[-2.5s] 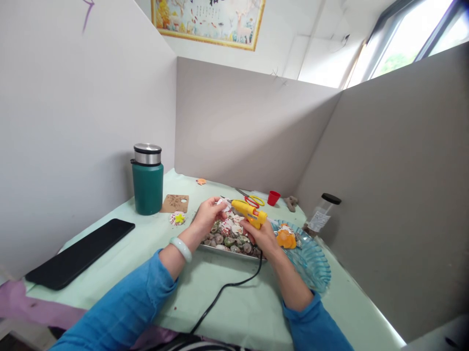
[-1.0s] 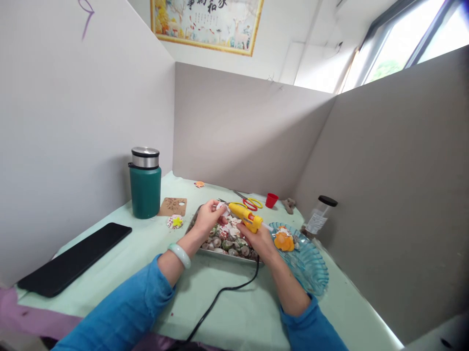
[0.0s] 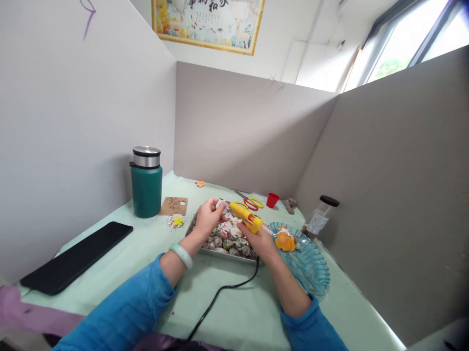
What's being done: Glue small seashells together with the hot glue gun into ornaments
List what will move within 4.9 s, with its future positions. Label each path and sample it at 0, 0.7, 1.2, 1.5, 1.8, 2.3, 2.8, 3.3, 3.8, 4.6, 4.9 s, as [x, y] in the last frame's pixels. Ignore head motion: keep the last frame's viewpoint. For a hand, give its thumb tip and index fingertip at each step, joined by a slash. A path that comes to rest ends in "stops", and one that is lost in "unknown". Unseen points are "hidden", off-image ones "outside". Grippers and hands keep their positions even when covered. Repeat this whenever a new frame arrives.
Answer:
yellow hot glue gun: [246, 214] [245, 215] [248, 214] [250, 214] [250, 213] [251, 215] [249, 215] [256, 211] [257, 211] stops
white seashell ornament: [221, 206] [221, 206] [220, 204] [221, 205] [221, 205] [222, 206] [223, 207] [228, 210] [235, 216] stops
left hand: [227, 204]/[223, 206] [228, 204]/[224, 206] [225, 204]/[221, 205] [226, 203]/[222, 204] [227, 204]/[223, 206] [227, 204]/[222, 206] [228, 205]/[225, 207] [235, 209]/[228, 210] [242, 213]/[235, 216] stops
right hand: [239, 223]/[243, 230] [239, 224]/[243, 231] [239, 223]/[242, 227] [240, 223]/[243, 227] [241, 222]/[244, 226] [241, 223]/[243, 227] [240, 223]/[243, 227] [242, 220]/[246, 217] [244, 218]/[248, 216] stops

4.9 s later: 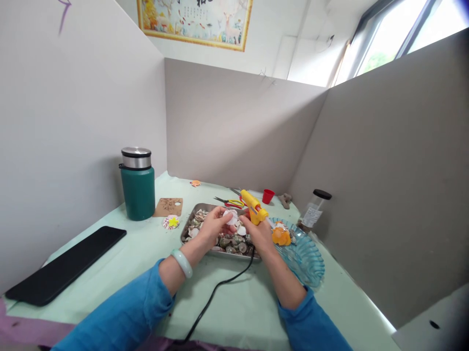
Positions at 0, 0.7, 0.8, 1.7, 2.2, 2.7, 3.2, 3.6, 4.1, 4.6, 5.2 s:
yellow hot glue gun: [254, 206] [254, 206] [252, 206] [241, 212] stops
white seashell ornament: [231, 217] [227, 215] [223, 211] [217, 207] stops
left hand: [237, 213]/[230, 215] [230, 210]/[225, 213] [226, 207]/[221, 210] [224, 205]/[219, 208] stops
right hand: [242, 215]/[245, 212] [245, 212]/[244, 219] [242, 214]/[243, 223] [234, 221]/[236, 224] stops

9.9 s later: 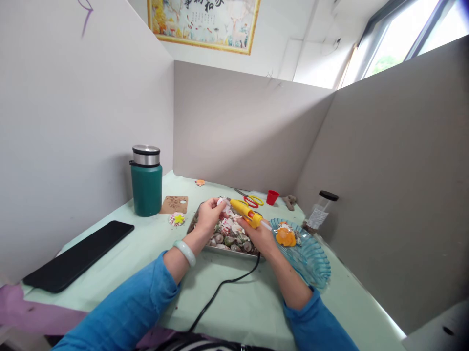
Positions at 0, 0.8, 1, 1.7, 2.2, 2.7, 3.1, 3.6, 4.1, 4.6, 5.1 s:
yellow hot glue gun: [246, 212] [246, 211] [246, 211] [244, 212] [246, 212] [245, 211] [245, 211] [253, 208] [257, 206] stops
white seashell ornament: [222, 203] [222, 202] [221, 202] [221, 203] [221, 203] [221, 203] [219, 201] [234, 211] [237, 214] stops
left hand: [228, 201]/[225, 204] [228, 201]/[225, 204] [228, 201]/[224, 204] [230, 202]/[225, 205] [229, 202]/[225, 205] [226, 201]/[222, 203] [224, 200]/[220, 201] [240, 210]/[235, 212] [241, 211]/[237, 211] [237, 208]/[236, 210] [238, 208]/[236, 211]
right hand: [239, 219]/[242, 221] [240, 219]/[241, 219] [239, 219]/[242, 222] [237, 220]/[242, 225] [239, 218]/[242, 222] [239, 219]/[243, 223] [239, 219]/[242, 224] [244, 215]/[244, 220] [246, 214]/[246, 220] stops

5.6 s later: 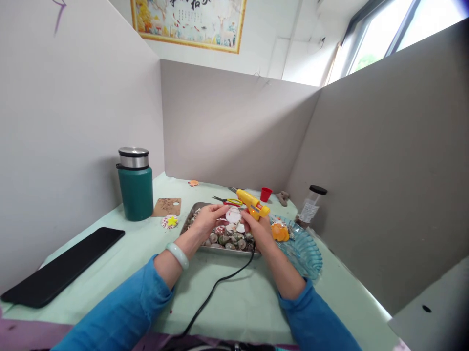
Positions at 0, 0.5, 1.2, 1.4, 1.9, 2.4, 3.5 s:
yellow hot glue gun: [253, 203] [252, 203] [244, 208] [242, 209] stops
white seashell ornament: [233, 214] [232, 213] [219, 204] stops
left hand: [231, 207]/[231, 210] [237, 211]/[236, 215] [224, 200]/[222, 206] [224, 201]/[223, 206] [226, 202]/[225, 207] [224, 200]/[225, 205] [221, 202]/[223, 209]
right hand: [243, 211]/[243, 216] [242, 212]/[243, 219] [235, 216]/[238, 222] stops

